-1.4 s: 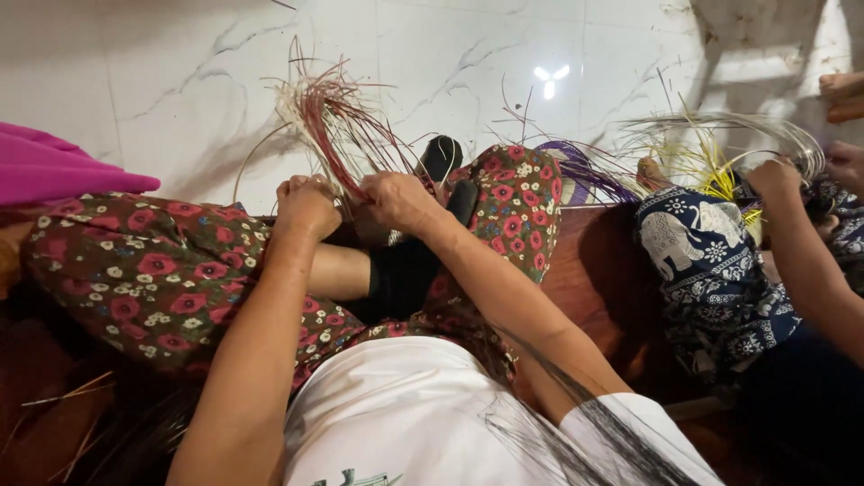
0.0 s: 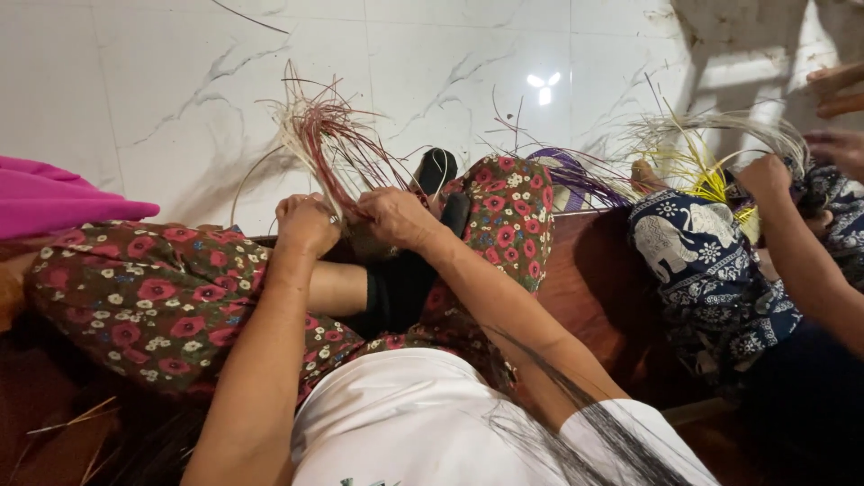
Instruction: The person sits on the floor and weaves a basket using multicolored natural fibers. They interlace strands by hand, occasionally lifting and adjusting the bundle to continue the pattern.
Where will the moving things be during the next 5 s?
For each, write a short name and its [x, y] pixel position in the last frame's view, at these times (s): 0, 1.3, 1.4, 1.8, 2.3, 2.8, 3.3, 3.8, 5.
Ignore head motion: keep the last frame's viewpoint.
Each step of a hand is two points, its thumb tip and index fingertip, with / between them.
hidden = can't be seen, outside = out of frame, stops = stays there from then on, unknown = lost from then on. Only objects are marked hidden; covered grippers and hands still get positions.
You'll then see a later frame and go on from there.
right hand: [366, 223]/[369, 218] [367, 209]/[372, 205] [362, 207]/[372, 204] [369, 218]/[372, 210] [373, 216]/[377, 212] [365, 209]/[368, 203] [357, 202]/[363, 196] [374, 220]/[375, 215] [371, 210]/[375, 202]

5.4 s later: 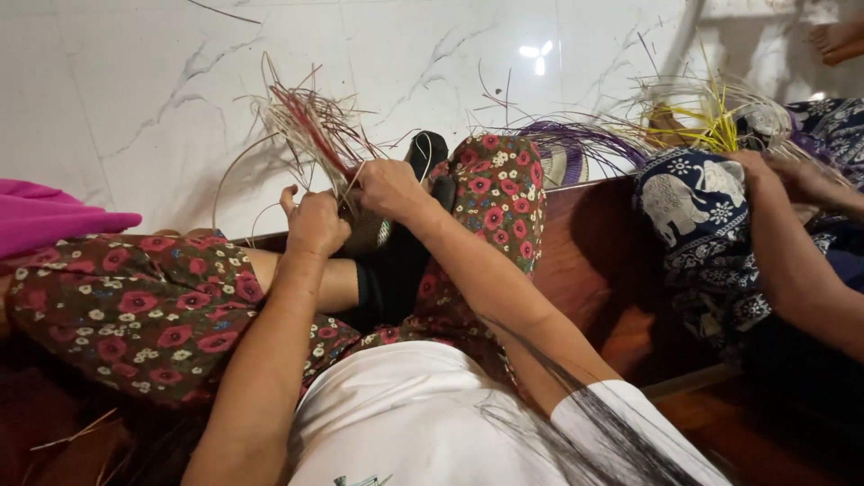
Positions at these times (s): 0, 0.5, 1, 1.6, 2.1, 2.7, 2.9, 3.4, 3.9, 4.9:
right hand: [357, 192]/[365, 189] [355, 194]/[360, 188] [366, 203]/[372, 198] [372, 201]/[369, 197] [366, 197]/[373, 192] [368, 195]/[377, 190] [375, 204]/[385, 196] [370, 209]/[382, 198] [373, 194]/[383, 188] [375, 194]/[378, 191]

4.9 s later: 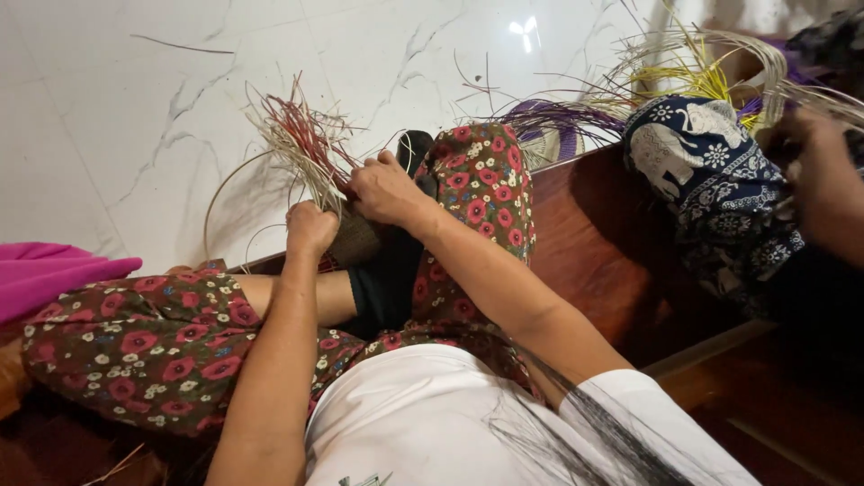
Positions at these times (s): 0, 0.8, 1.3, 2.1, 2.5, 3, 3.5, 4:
right hand: [358, 201]/[362, 198] [366, 207]/[371, 201] [360, 196]/[365, 190] [366, 201]/[374, 193] [368, 189]/[373, 186] [359, 183]/[363, 181] [375, 191]/[374, 188] [374, 196]/[381, 193]

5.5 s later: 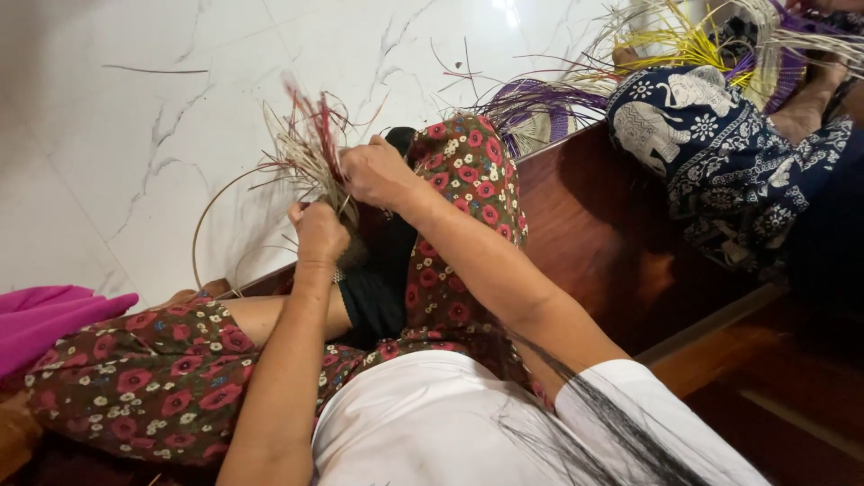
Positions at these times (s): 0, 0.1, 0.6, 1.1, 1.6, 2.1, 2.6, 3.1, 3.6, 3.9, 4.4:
left hand: [330, 224]/[332, 225] [328, 222]/[330, 218] [338, 218]/[340, 217] [334, 213]/[336, 217] [337, 223]/[334, 220] [342, 216]/[342, 216] [336, 212]/[341, 214] [341, 213]/[338, 211] [347, 210]/[349, 209] [341, 211]/[339, 208] [341, 209]/[342, 210]
right hand: [339, 182]/[357, 182] [348, 185]/[358, 185] [357, 198]/[366, 194] [355, 206]/[366, 200] [354, 189]/[362, 186] [348, 187]/[357, 182] [358, 192]/[354, 189] [361, 183]/[369, 182] [357, 183]/[366, 181] [355, 179]/[362, 178] [348, 173]/[343, 171]

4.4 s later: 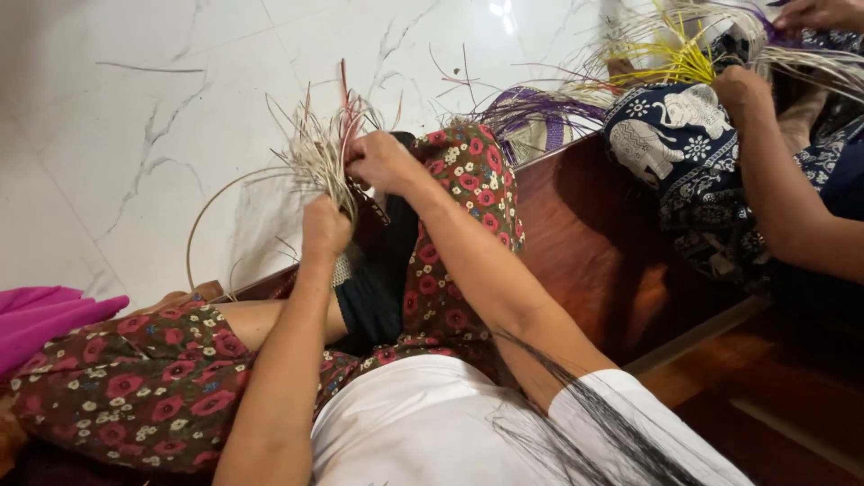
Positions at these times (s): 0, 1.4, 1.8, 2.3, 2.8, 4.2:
partly woven basket with red and cream fibers: [356, 216] [329, 226] [326, 228] [329, 234] [327, 235] [349, 243]
left hand: [339, 214]/[340, 215] [300, 175]/[295, 175] [288, 161]/[283, 156] [264, 141]/[258, 120] [167, 61]/[168, 25] [35, 19]/outside
right hand: [348, 179]/[342, 177] [350, 243]/[345, 231] [361, 260]/[352, 250] [375, 270]/[364, 266] [400, 255]/[393, 231] [584, 304]/[593, 320]

